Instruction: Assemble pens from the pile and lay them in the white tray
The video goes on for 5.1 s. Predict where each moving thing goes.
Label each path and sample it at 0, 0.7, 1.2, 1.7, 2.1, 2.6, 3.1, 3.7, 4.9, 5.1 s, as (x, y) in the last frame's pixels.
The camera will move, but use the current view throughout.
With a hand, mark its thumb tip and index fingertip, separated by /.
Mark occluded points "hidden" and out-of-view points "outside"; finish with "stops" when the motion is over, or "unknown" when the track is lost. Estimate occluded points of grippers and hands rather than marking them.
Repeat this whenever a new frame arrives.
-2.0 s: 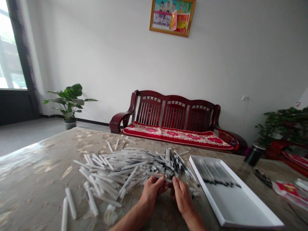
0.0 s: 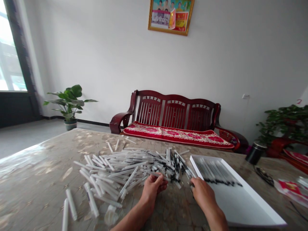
translucent pen barrel: (159, 176) (159, 175) (165, 172) (170, 176) (170, 179) (170, 179) (176, 183) (200, 164) hidden hidden
left hand: (165, 175)/(162, 176) (163, 172)/(161, 175) (162, 176)/(165, 175) (163, 179)/(166, 177) (162, 181)/(165, 180) (161, 179)/(166, 177) (165, 183)/(169, 182) (168, 186)/(171, 185) (161, 177)/(164, 180) (161, 178)/(165, 181)
right hand: (195, 186)/(190, 186) (178, 175)/(178, 174) (183, 171)/(181, 170) (180, 174)/(178, 173) (176, 176)/(176, 179) (176, 179)/(173, 179) (183, 184)/(182, 182) (198, 158)/(195, 164) (171, 164)/(171, 164) (175, 165)/(174, 165)

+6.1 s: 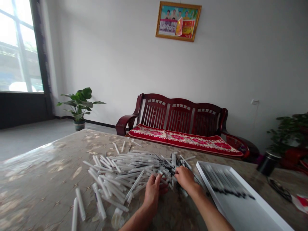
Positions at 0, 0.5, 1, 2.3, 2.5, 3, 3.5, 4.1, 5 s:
translucent pen barrel: hidden (156, 174) (154, 173) (161, 177) (161, 178) (162, 178) (167, 181) (168, 182) (168, 184)
left hand: (163, 173)/(161, 177) (160, 169)/(158, 174) (156, 168)/(154, 171) (166, 176)/(163, 176) (165, 177)/(163, 176) (168, 177)/(165, 177) (172, 181)/(169, 181) (173, 182)/(169, 182) (174, 183)/(171, 184)
right hand: (178, 174)/(176, 175) (182, 179)/(179, 180) (182, 191)/(179, 192) (194, 185)/(190, 183) (189, 187)/(184, 185) (183, 184)/(180, 184) (177, 185)/(177, 185) (177, 181)/(176, 187) (178, 182)/(176, 191)

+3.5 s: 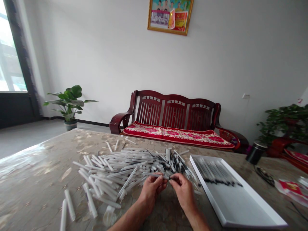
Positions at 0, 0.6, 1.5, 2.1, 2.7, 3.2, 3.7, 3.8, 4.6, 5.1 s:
translucent pen barrel: (159, 176) (161, 177) (161, 178) (162, 179) (162, 178) (164, 199) (163, 180) (163, 179) (159, 174) (163, 176)
left hand: (165, 176)/(161, 176) (165, 177)/(162, 177) (166, 178)/(164, 179) (167, 178)/(164, 180) (169, 179)/(166, 181) (171, 182)/(174, 197) (163, 171)/(163, 174) (162, 171)/(162, 172) (160, 171)/(159, 170) (160, 172)/(159, 171)
right hand: (170, 179)/(170, 179) (169, 176)/(169, 181) (170, 176)/(169, 185) (172, 176)/(171, 186) (171, 175)/(170, 187) (174, 175)/(177, 188) (185, 176)/(182, 174) (184, 178)/(180, 176) (181, 181)/(178, 179) (177, 181)/(174, 177)

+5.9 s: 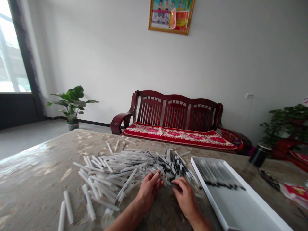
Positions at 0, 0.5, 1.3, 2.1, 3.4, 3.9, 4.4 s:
translucent pen barrel: (163, 179) (163, 180) (162, 177) (167, 175) (209, 166) hidden hidden
right hand: (175, 187)/(171, 185) (175, 187)/(171, 185) (173, 182)/(169, 179) (172, 178)/(171, 175) (210, 165)/(212, 170) (177, 162)/(173, 161) (168, 160)/(168, 159)

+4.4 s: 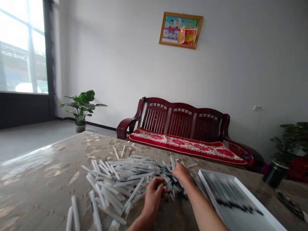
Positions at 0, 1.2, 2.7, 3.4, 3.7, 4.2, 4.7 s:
translucent pen barrel: hidden (170, 188) (165, 179) (165, 179) (165, 180) (166, 183) (176, 193)
left hand: (166, 183)/(164, 182) (172, 186)/(173, 186) (163, 185)/(165, 182) (161, 184)/(165, 180) (161, 185)/(164, 180) (164, 185)/(168, 183) (169, 196)/(173, 195)
right hand: (174, 171)/(175, 170) (173, 194)/(168, 186) (200, 186)/(202, 194) (199, 188)/(203, 197) (200, 188)/(204, 196) (201, 188)/(206, 197) (186, 186)/(187, 197)

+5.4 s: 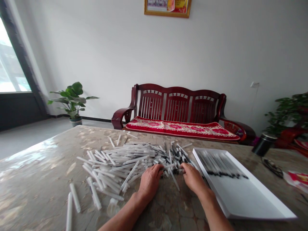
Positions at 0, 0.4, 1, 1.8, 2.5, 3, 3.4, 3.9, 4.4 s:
translucent pen barrel: (165, 169) (167, 166) (167, 166) (167, 167) (169, 169) (165, 168) (153, 161) stops
left hand: (161, 171)/(164, 170) (160, 170)/(164, 169) (160, 170)/(164, 169) (160, 170)/(164, 168) (161, 172)/(166, 170) (161, 170)/(164, 168) (156, 160)/(157, 161) (157, 160)/(154, 160) (157, 160)/(154, 160)
right hand: (187, 174)/(179, 170) (178, 160)/(178, 159) (175, 162)/(177, 161) (173, 164)/(174, 165) (176, 162)/(177, 174) (182, 159)/(179, 170) (180, 167)/(175, 165) (171, 173)/(166, 173) (171, 166)/(167, 161)

